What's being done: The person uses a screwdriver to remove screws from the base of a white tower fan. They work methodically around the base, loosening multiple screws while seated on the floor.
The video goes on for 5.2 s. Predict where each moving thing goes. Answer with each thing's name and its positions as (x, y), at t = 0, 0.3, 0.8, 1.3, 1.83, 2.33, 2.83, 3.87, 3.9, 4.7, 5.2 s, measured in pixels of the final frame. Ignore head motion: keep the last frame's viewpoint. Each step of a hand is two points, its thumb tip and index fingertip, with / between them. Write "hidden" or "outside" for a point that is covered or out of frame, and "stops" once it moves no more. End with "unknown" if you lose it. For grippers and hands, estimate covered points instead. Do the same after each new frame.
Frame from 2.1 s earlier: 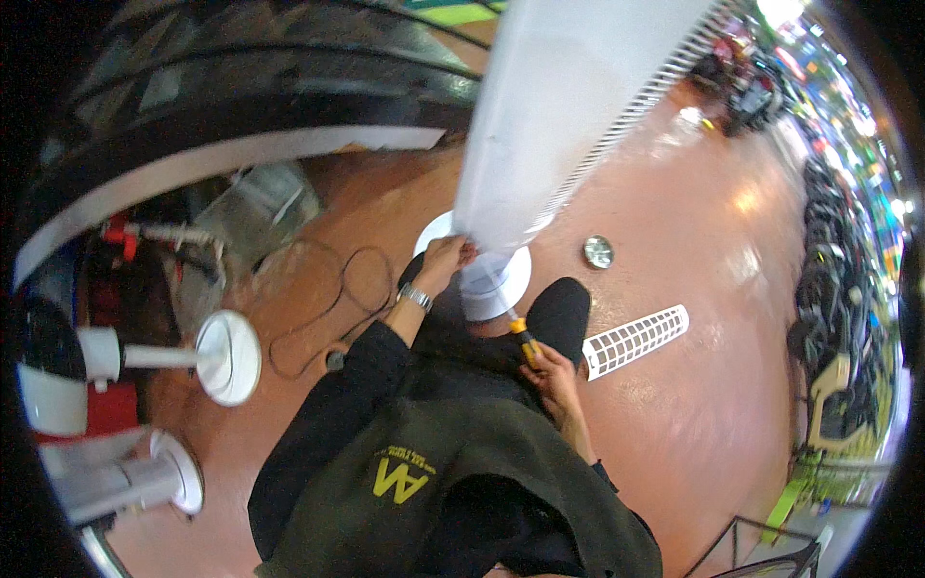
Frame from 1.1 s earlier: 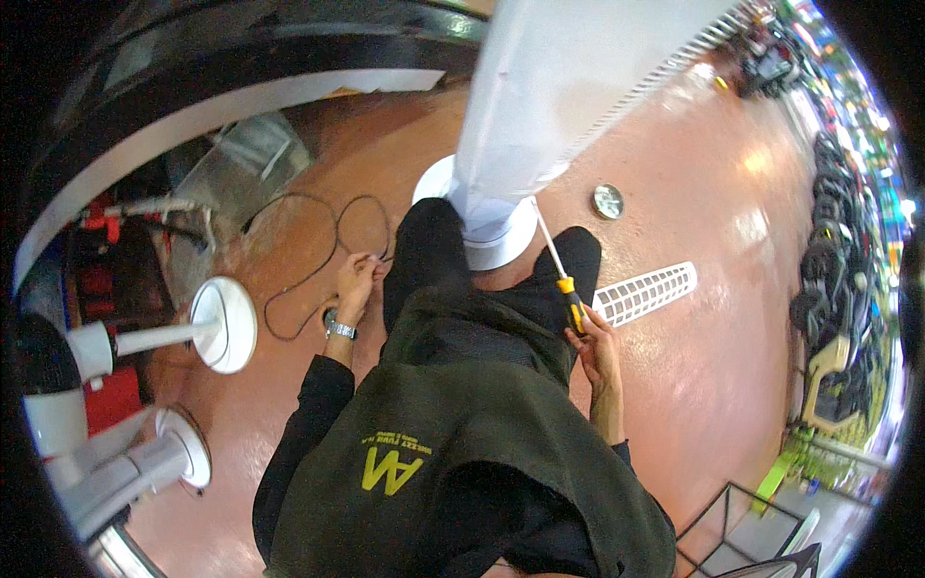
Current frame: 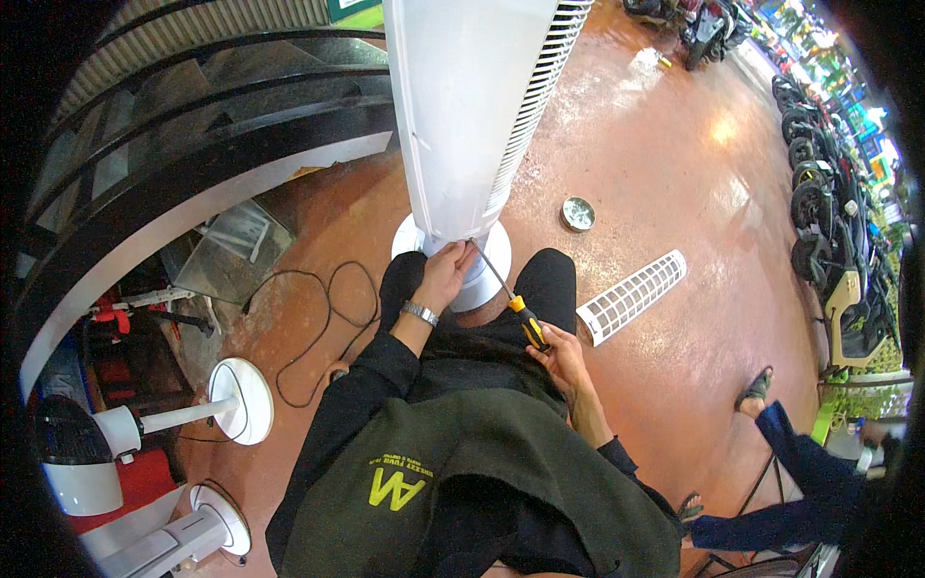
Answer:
left hand: (460, 244)/(465, 239) (462, 244)/(466, 239) (464, 244)/(469, 240) (466, 245)/(471, 239) (474, 247)/(477, 242) (474, 247)/(477, 243) (473, 246)/(481, 243) stops
right hand: (546, 326)/(532, 322) (537, 324)/(524, 321) (525, 322)/(520, 315) (520, 320)/(517, 316) (518, 319)/(516, 313) (516, 322)/(520, 314) (518, 323)/(529, 308) (534, 335)/(525, 332) stops

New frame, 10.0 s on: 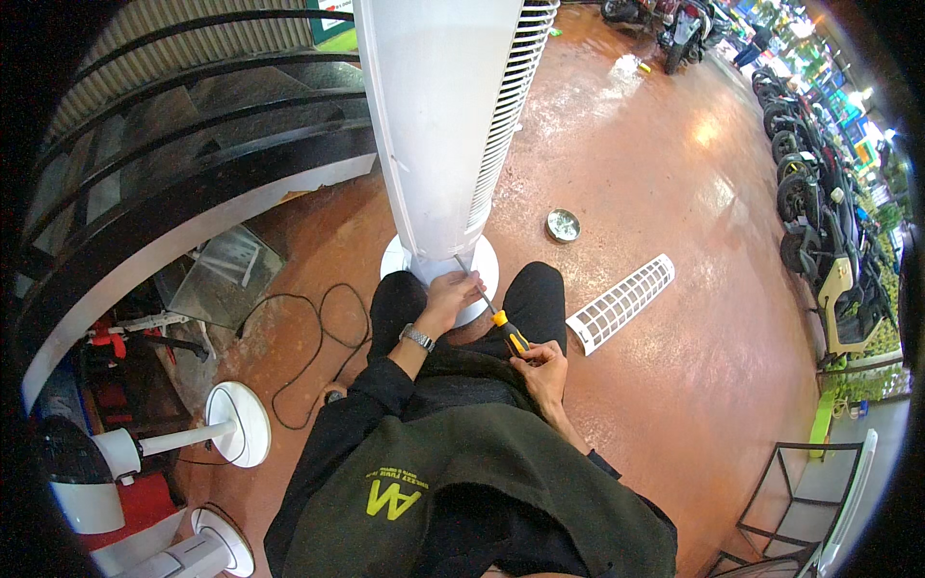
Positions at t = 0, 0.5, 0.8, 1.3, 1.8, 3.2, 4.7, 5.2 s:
left hand: (472, 274)/(478, 276) (472, 273)/(476, 273) (470, 271)/(476, 272) (471, 272)/(478, 275) (468, 272)/(477, 275) (446, 263)/(457, 255) (453, 260)/(460, 258) (460, 265)/(464, 260)
right hand: (512, 360)/(524, 350) (511, 359)/(521, 347) (519, 348)/(510, 347) (520, 346)/(509, 347) (517, 348)/(506, 346) (508, 354)/(498, 350) (496, 358)/(498, 345) (492, 369)/(506, 344)

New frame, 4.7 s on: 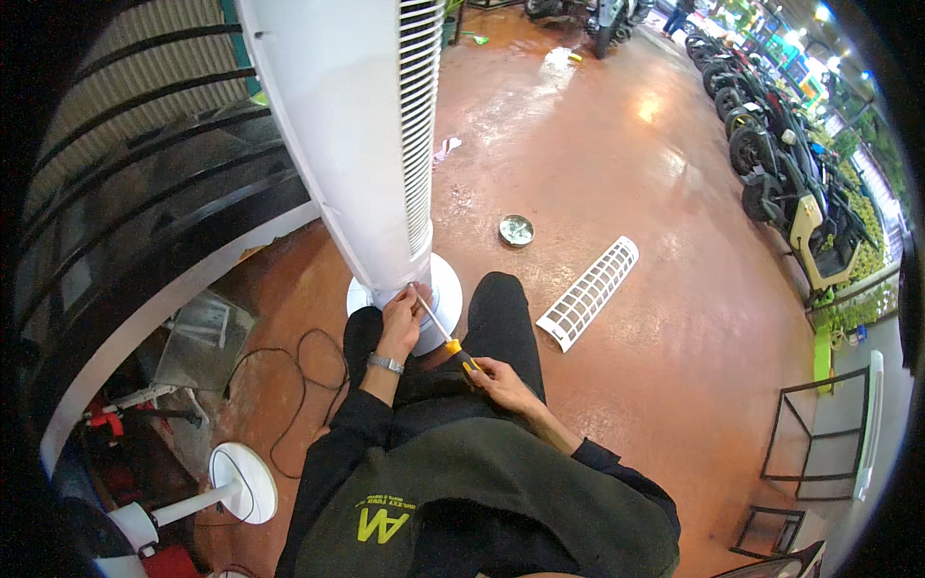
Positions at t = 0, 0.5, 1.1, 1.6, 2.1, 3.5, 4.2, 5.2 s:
yellow and black screwdriver: (452, 345) (460, 348) (458, 345) (460, 343) (461, 343) (463, 350) (466, 352) (498, 315)
left hand: (412, 287)/(418, 284) (419, 291)/(422, 285) (419, 290)/(423, 285) (422, 289)/(429, 288) (421, 287)/(429, 288) (421, 292)/(427, 286) (407, 287)/(415, 282) (327, 451)/(320, 450)
right hand: (470, 374)/(470, 361) (468, 386)/(478, 359) (468, 383)/(479, 358) (485, 365)/(480, 357) (488, 362)/(481, 359) (486, 370)/(480, 363) (492, 372)/(485, 365) (527, 333)/(519, 325)

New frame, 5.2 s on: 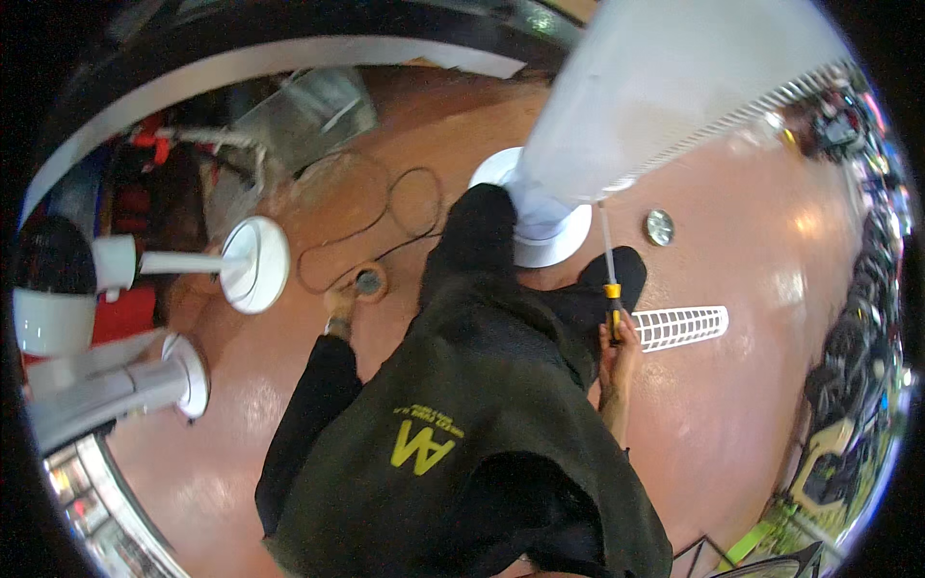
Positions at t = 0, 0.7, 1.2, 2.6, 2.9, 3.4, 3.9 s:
yellow and black screwdriver: (613, 290) (621, 282) (609, 278) stops
left hand: (359, 285)/(352, 279) (383, 239)/(378, 233) (552, 216)/(550, 212) (588, 217)/(588, 211) (582, 220)/(575, 210) (519, 69)/(530, 63) (515, 63)/(532, 58)
right hand: (624, 325)/(621, 312) (642, 308)/(626, 306) (605, 302)/(618, 289) (614, 292)/(615, 283) (629, 288)/(615, 299) (624, 285)/(612, 278) (605, 295)/(612, 281)

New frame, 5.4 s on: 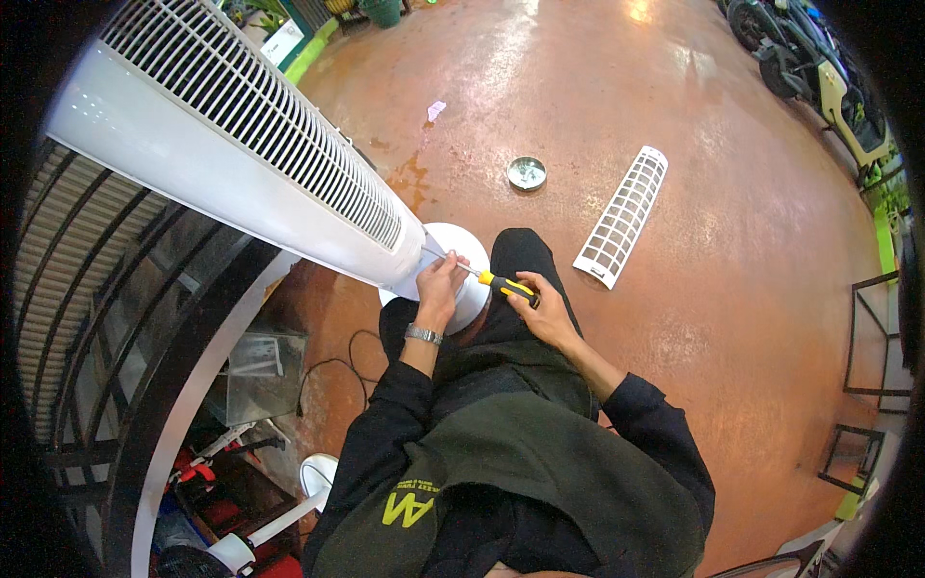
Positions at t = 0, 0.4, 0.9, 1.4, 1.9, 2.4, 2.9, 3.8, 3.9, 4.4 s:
yellow and black screwdriver: (486, 277) (486, 269) (492, 262) (493, 260) (495, 259) (491, 267) (494, 260) stops
left hand: (451, 252)/(457, 255) (426, 265)/(423, 261) (302, 220)/(320, 207) (304, 222)/(323, 210) (306, 221)/(324, 209) (307, 220)/(326, 208) (308, 219)/(327, 206) (460, 236)/(470, 241) stops
right hand: (512, 295)/(517, 279) (515, 281)/(510, 279) (515, 270)/(512, 267) (517, 270)/(515, 262) (518, 275)/(518, 259) (508, 282)/(509, 257) (509, 281)/(504, 262) (508, 281)/(502, 256) (513, 271)/(518, 238) (525, 286)/(523, 260)

